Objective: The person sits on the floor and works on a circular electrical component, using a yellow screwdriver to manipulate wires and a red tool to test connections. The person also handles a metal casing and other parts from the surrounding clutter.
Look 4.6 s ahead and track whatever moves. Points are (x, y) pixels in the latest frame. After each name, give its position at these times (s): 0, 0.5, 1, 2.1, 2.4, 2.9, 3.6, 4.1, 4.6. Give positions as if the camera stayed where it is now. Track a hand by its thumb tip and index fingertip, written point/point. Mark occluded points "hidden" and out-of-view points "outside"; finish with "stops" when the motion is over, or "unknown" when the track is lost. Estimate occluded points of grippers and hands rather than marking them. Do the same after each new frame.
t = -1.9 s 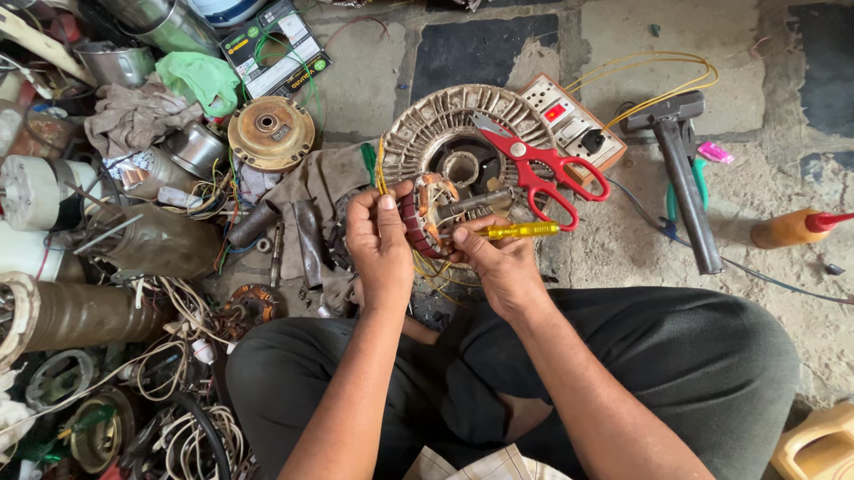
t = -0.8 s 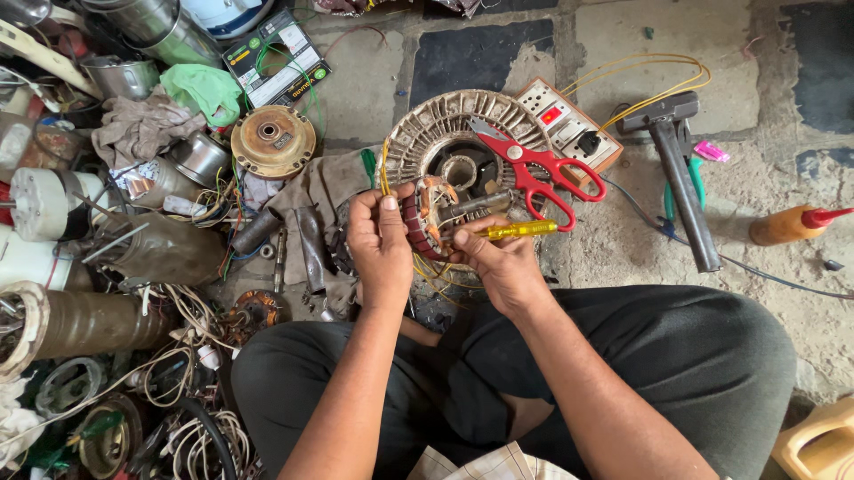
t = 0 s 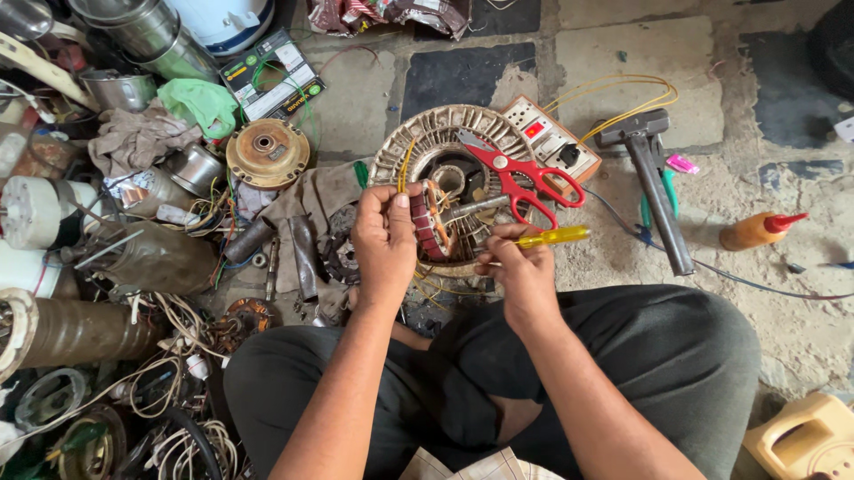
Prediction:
copper-wound motor stator with shaft: (432, 220) (426, 195) stops
yellow tester screwdriver: (544, 239) (508, 221) (481, 192) stops
yellow test lead wire: (402, 171) (357, 205) (405, 261) (380, 218) (384, 217) (387, 217) (384, 216) (381, 229) (385, 220)
yellow test lead wire: (404, 171) (361, 205) (409, 261) (525, 211) (520, 215) (509, 215) stops
left hand: (402, 195)/(406, 194) (367, 228)/(368, 226) (402, 287)/(402, 289) (371, 230)/(370, 225) (370, 230)/(371, 226) (375, 231)/(376, 228) (371, 230)/(373, 227) (373, 245)/(368, 242) (375, 236)/(371, 229)
right hand: (496, 240)/(498, 233) (513, 255)/(521, 215) (494, 258)/(500, 225) (531, 237)/(524, 233) (528, 243)/(524, 234) (516, 239)/(511, 231) (518, 236)/(514, 231) stops

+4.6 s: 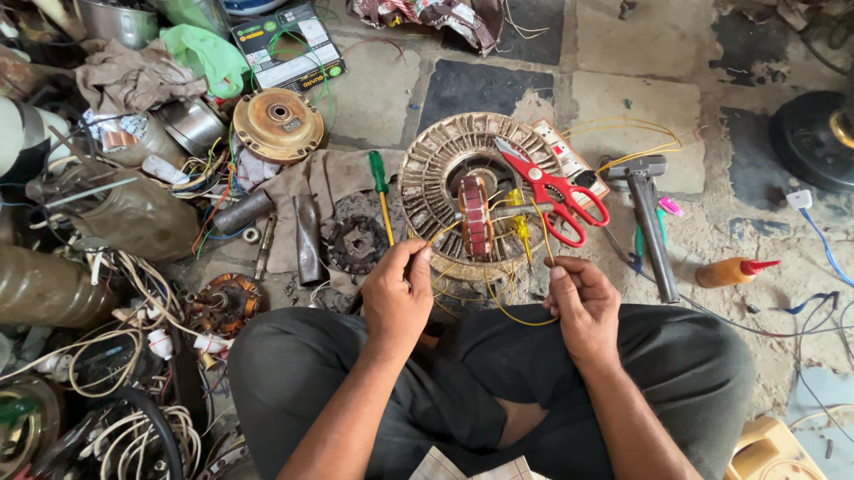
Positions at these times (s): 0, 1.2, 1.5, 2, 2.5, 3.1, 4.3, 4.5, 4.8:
yellow test lead wire: (438, 236) (437, 233) (440, 238) (439, 240) (437, 240) (439, 240) (419, 199) (382, 207) (385, 207)
yellow test lead wire: (548, 247) (519, 293) (500, 286) (497, 288) (496, 284) (452, 256) (424, 199) (389, 206) (391, 206)
left hand: (425, 250)/(421, 242) (426, 247)/(422, 242) (428, 251)/(423, 246) (428, 253)/(423, 248) (426, 252)/(422, 247) (441, 260)/(440, 265) (425, 220)/(430, 221) (402, 224)/(408, 224) (393, 219)/(402, 219)
right hand: (556, 271)/(550, 264) (527, 318)/(524, 309) (504, 313)/(502, 305) (502, 314)/(500, 309) (502, 313)/(500, 306) (463, 298)/(470, 292) (538, 210)/(543, 204) (527, 204)/(531, 196) (510, 216)/(517, 203)

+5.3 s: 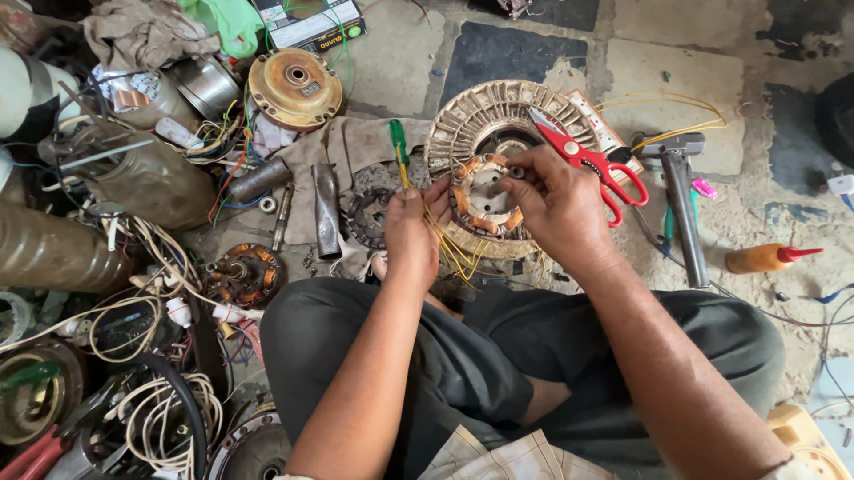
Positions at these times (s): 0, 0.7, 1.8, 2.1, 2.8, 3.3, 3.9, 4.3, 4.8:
copper-wound motor stator with shaft: (488, 195) (477, 187) (474, 177) stops
yellow test lead wire: (404, 176) (407, 167) (402, 164) (434, 177) (429, 199) (430, 196) stops
yellow test lead wire: (408, 176) (411, 167) (405, 163) (439, 176) (560, 147) (546, 145) stops
left hand: (411, 191)/(422, 190) (416, 185)/(423, 185) (410, 184)/(419, 182) (438, 210)/(442, 213) (419, 208)/(416, 207) (418, 207)/(414, 204) stops
right hand: (507, 182)/(514, 163) (508, 175)/(514, 156) (511, 247)/(515, 232) (454, 260)/(454, 237) (580, 166)/(580, 161) (565, 158)/(563, 154) stops

